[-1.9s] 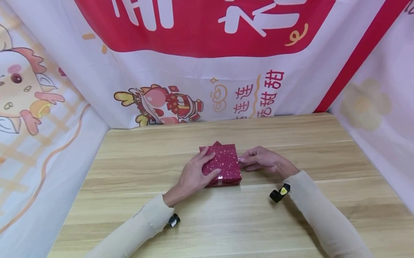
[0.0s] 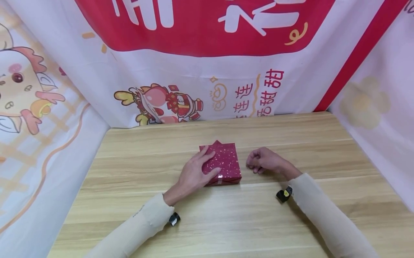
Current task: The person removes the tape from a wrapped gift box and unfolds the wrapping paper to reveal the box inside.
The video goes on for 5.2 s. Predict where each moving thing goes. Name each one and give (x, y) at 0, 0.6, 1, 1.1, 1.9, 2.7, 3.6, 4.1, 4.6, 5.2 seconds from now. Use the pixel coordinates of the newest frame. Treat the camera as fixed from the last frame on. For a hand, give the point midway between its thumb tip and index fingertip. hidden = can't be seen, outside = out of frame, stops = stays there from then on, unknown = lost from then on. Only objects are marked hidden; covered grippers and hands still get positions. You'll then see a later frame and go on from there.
right hand: (245, 163) (237, 163) (236, 162) (236, 162) (238, 159) (235, 160) (235, 157) (235, 153) (236, 164) (236, 167)

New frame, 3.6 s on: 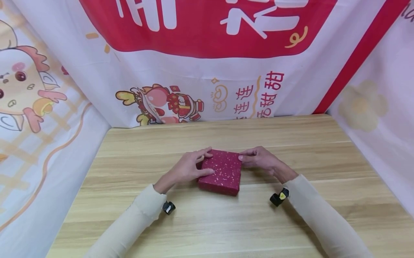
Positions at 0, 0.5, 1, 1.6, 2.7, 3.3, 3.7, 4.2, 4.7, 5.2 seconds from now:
right hand: (235, 157) (236, 154) (236, 164) (236, 167) stops

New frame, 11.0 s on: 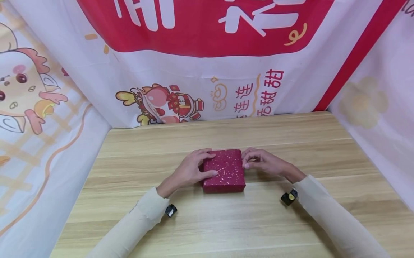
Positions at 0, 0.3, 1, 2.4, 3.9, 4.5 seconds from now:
right hand: (241, 166) (242, 167) (242, 167) (242, 169) (248, 160) (241, 156)

